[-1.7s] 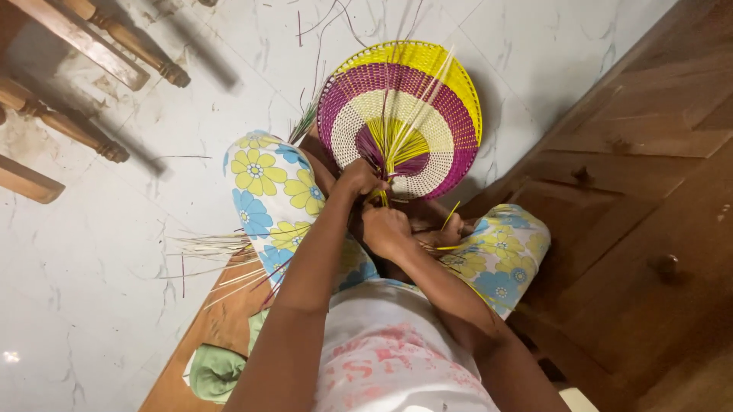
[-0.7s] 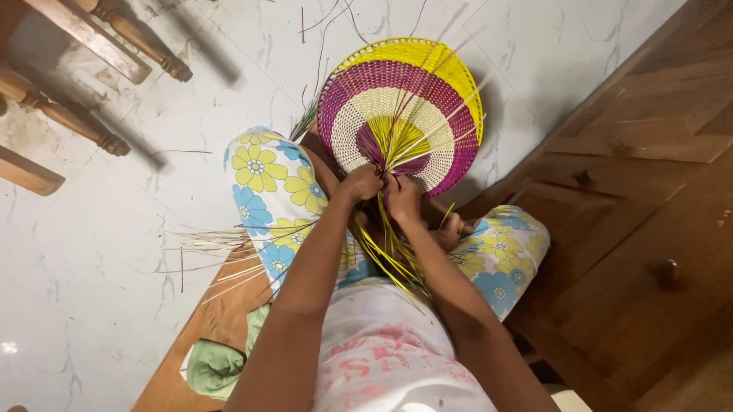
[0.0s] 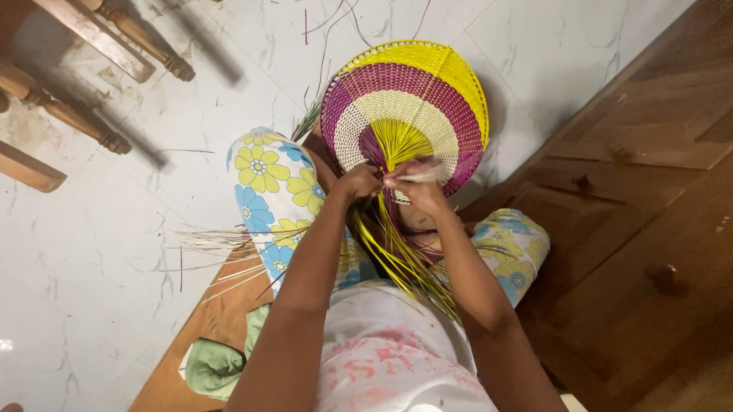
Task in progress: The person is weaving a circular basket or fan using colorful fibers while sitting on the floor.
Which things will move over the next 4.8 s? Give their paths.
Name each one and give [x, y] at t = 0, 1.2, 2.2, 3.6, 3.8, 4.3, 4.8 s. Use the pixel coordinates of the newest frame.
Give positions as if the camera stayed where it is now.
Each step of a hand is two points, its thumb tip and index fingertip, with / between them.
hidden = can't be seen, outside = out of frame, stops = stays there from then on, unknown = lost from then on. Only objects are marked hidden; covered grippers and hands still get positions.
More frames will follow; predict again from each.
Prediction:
left hand: [381, 189]/[382, 185] [388, 184]/[375, 183] [353, 203]/[349, 200] [281, 193]/[277, 160] [391, 190]/[386, 185] [367, 169]/[362, 168] [370, 173]/[363, 167]
right hand: [391, 185]/[390, 178] [382, 186]/[379, 195] [380, 170]/[379, 184] [377, 176]/[385, 185] [379, 175]/[387, 185] [377, 179]/[380, 180] [379, 178]/[381, 179]

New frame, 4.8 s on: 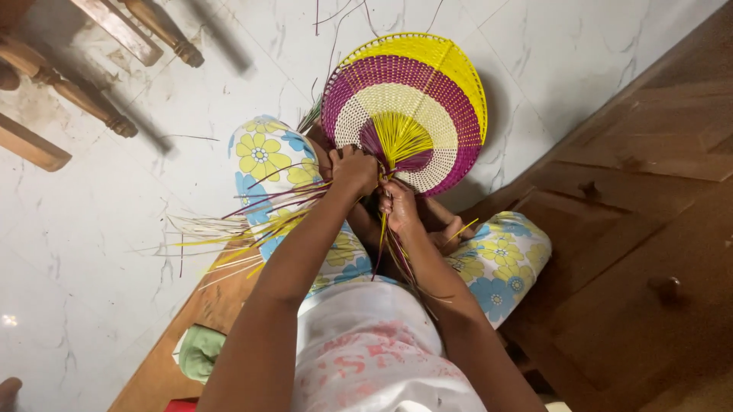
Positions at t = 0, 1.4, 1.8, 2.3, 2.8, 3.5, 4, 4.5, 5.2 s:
left hand: [373, 176]/[367, 169] [321, 170]/[317, 171] [385, 147]/[386, 137] [384, 170]/[380, 168] [367, 157]/[365, 154] [362, 180]/[362, 178] [453, 155]/[447, 162] [310, 180]/[301, 172] [384, 168]/[383, 157]

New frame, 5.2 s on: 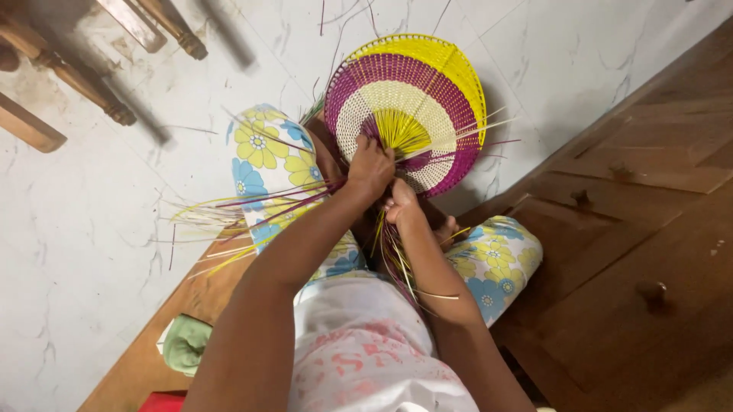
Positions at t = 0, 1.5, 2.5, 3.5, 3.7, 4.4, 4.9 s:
left hand: [385, 164]/[384, 152] [383, 176]/[375, 182] [393, 180]/[395, 168] [384, 194]/[380, 182] [376, 193]/[375, 186] [425, 178]/[407, 162] [388, 175]/[379, 170]
right hand: [388, 176]/[387, 184] [382, 162]/[382, 178] [387, 183]/[382, 183] [388, 177]/[390, 183] [385, 184]/[385, 188] [389, 173]/[393, 184] [385, 189]/[385, 197]

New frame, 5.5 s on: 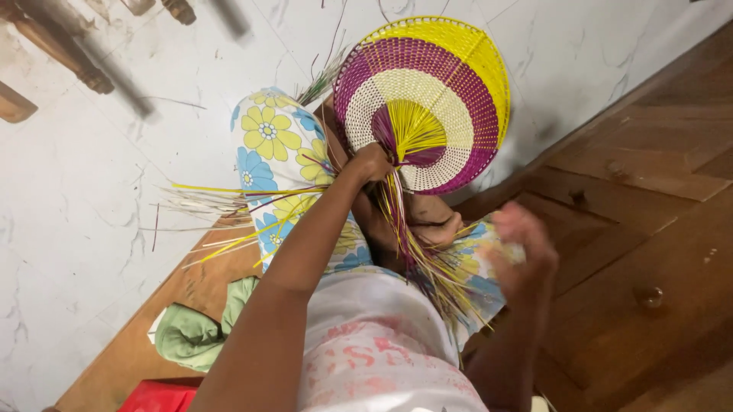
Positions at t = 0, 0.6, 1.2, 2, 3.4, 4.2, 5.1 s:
left hand: [394, 170]/[385, 167] [381, 169]/[377, 172] [379, 171]/[377, 175] [389, 159]/[374, 160] [388, 161]/[370, 158] [387, 161]/[373, 167] [377, 174]/[372, 169]
right hand: [466, 247]/[490, 219] [392, 188]/[384, 181] [382, 185]/[384, 187] [409, 156]/[399, 164] [393, 173]/[392, 169] [382, 181]/[388, 188] [387, 168]/[392, 173]

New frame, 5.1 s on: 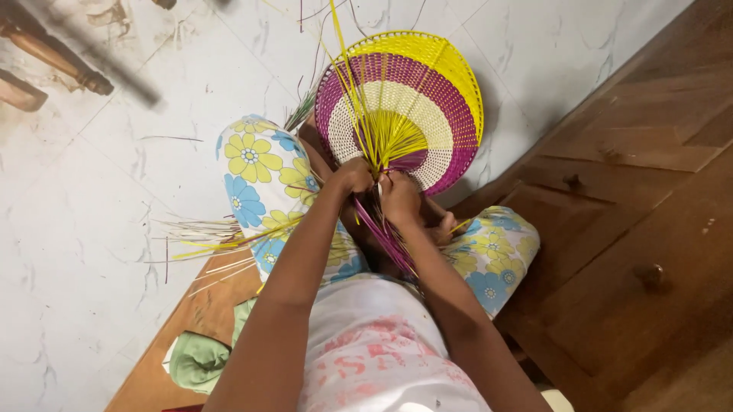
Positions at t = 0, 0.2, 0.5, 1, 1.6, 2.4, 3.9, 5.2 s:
left hand: [375, 183]/[369, 178] [374, 184]/[372, 185] [369, 182]/[377, 187] [374, 189]/[375, 188] [384, 182]/[372, 185] [383, 179]/[373, 179] [383, 196]/[380, 189] [396, 169]/[390, 167]
right hand: [383, 177]/[388, 181] [378, 178]/[385, 158] [373, 176]/[381, 171] [385, 232]/[384, 224] [382, 187]/[381, 191] [385, 223]/[397, 227] [375, 182]/[381, 189] [372, 178]/[373, 182]

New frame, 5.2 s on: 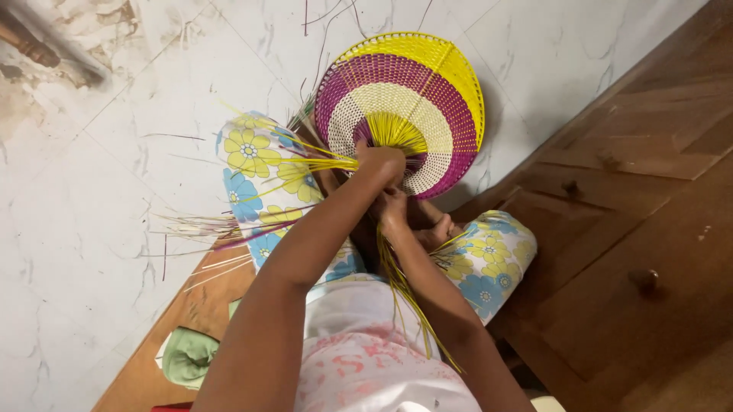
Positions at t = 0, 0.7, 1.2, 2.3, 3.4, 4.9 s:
left hand: [398, 173]/[392, 171] [368, 174]/[366, 174] [352, 195]/[351, 200] [391, 186]/[394, 176] [356, 198]/[350, 184] [384, 183]/[372, 182]
right hand: [374, 182]/[374, 186] [378, 186]/[372, 186] [369, 175]/[369, 181] [376, 191]/[378, 190] [375, 182]/[379, 194] [448, 260]/[476, 222]

